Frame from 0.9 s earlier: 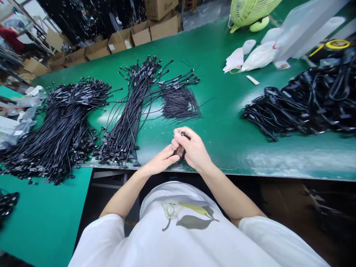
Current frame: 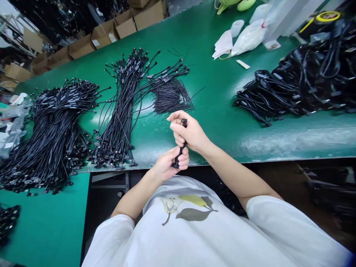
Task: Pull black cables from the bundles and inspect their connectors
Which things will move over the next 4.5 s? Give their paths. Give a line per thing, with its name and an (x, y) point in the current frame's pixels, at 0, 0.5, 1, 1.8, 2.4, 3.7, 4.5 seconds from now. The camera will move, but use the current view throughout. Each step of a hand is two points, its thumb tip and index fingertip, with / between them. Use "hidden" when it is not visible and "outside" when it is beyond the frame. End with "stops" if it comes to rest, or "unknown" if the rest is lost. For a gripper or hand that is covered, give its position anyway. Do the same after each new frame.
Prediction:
black cable with connectors: (181, 147) (157, 131) (155, 130) (177, 162) (176, 153) (172, 134) (182, 138)
thin black twist tie: (198, 92) (198, 92) (198, 92) (198, 92) (198, 92) (172, 140) hidden
left hand: (179, 143)/(182, 151) (154, 129)/(163, 133) (151, 128)/(161, 131) (180, 155)/(177, 163) (177, 150)/(177, 158) (170, 138)/(173, 135) (180, 153)/(177, 154)
right hand: (171, 124)/(171, 117) (164, 148)/(162, 144) (163, 145)/(158, 138) (178, 159)/(182, 158) (177, 153)/(181, 153) (174, 144)/(172, 145) (172, 152)/(179, 151)

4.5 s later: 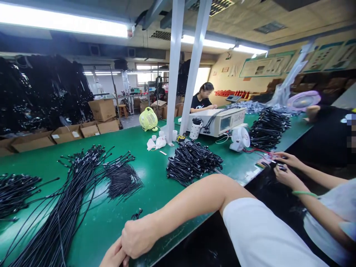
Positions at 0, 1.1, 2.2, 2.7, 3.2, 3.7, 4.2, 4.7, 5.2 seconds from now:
black cable with connectors: (133, 221) (120, 227) (138, 236) (190, 161) hidden hidden hidden hidden hidden
black cable with connectors: hidden hidden hidden hidden hidden hidden (53, 218) (103, 218) (108, 226)
left hand: (132, 244)/(131, 250) (120, 226)/(135, 238) (136, 239)/(136, 228) (92, 238)/(89, 219) (36, 233)/(35, 232) (8, 230)/(15, 230) outside (45, 253)/(60, 239) (79, 247)/(92, 249)
right hand: (125, 247)/(133, 242) (127, 223)/(127, 229) (140, 245)/(139, 238) (184, 167)/(185, 159) (166, 179)/(160, 167) (136, 198)/(134, 196) (86, 170)/(85, 173) (140, 223)/(143, 222) (148, 197)/(149, 197)

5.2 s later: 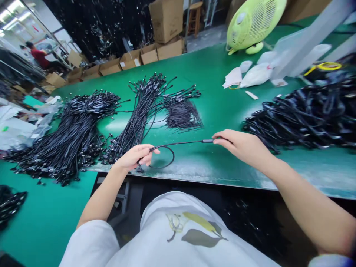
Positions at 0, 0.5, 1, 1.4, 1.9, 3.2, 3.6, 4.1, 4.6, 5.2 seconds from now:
black cable with connectors: (170, 145) (177, 152) (172, 144) (179, 151) (177, 152) (176, 150) (178, 154) (185, 164) (182, 161) (179, 180)
left hand: (151, 149)/(158, 154) (173, 154)/(177, 155) (165, 145)/(175, 153) (178, 157)/(180, 163) (169, 146)/(177, 152) (168, 144)/(183, 159) (184, 159)/(185, 163) (190, 174)/(193, 179) (185, 160)/(182, 167) (191, 171)/(188, 178)
right hand: (215, 138)/(213, 139) (185, 168)/(190, 174) (181, 137)/(184, 146) (185, 140)/(186, 148) (182, 140)/(182, 147) (185, 140)/(183, 138) (179, 150)/(181, 149) (183, 149)/(179, 141) (183, 158)/(178, 153) (190, 168)/(194, 171)

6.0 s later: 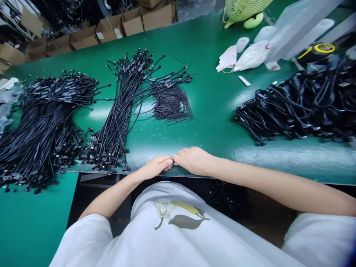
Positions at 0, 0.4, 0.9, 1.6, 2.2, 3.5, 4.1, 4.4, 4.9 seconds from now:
black cable with connectors: (172, 160) (162, 148) (168, 149) (167, 165) (169, 148) (162, 171) (174, 140) (176, 145) (163, 162)
thin black twist tie: (182, 121) (183, 120) (165, 150) hidden hidden hidden hidden hidden hidden
left hand: (174, 161)/(170, 170) (161, 149)/(163, 157) (167, 150)/(173, 148) (176, 164)/(176, 165) (168, 153)/(169, 145) (172, 166)/(171, 169) (173, 154)/(176, 141) (169, 143)/(179, 140) (159, 141)/(174, 153)
right hand: (176, 163)/(180, 164) (192, 118)/(192, 120) (175, 157)/(174, 156) (170, 169)/(174, 166) (167, 165)/(170, 162) (168, 169)/(174, 163) (171, 152)/(173, 155) (169, 140)/(176, 150) (164, 167)/(173, 172)

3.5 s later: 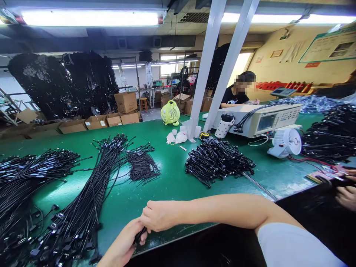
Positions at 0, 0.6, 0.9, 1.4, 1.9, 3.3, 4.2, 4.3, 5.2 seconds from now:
black cable with connectors: (140, 234) (148, 196) (148, 197) (140, 219) (145, 225) (140, 219) (144, 224) (144, 224) (145, 214)
left hand: (148, 222)/(149, 230) (148, 210)/(150, 197) (142, 193)/(150, 192) (135, 195)/(149, 207) (146, 211)/(155, 214) (137, 211)/(140, 210) (137, 215)/(144, 206) (137, 214)/(144, 206) (137, 218)/(140, 203)
right hand: (146, 231)/(150, 221) (147, 210)/(149, 214) (143, 195)/(150, 204) (141, 228)/(150, 232) (144, 230)/(154, 237) (147, 227)/(148, 231) (149, 232)/(149, 243) (149, 231)/(149, 243) (142, 220)/(146, 227)

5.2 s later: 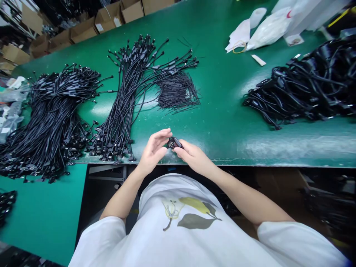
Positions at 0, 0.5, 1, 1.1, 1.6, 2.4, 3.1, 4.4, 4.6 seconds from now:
black cable with connectors: (175, 145) (182, 154) (192, 144) (200, 136) (179, 146) (179, 156) (170, 149) outside hidden
left hand: (167, 148)/(170, 134) (178, 158)/(186, 140) (139, 132)/(128, 121) (135, 133)/(126, 123) (169, 152)/(165, 135) (167, 148)/(169, 144) (165, 145)/(166, 140) unknown
right hand: (171, 148)/(175, 153) (175, 156)/(174, 159) (179, 147)/(185, 148) (190, 142)/(193, 138) (179, 152)/(172, 136) (174, 155)/(168, 141) (173, 153)/(168, 142) outside outside

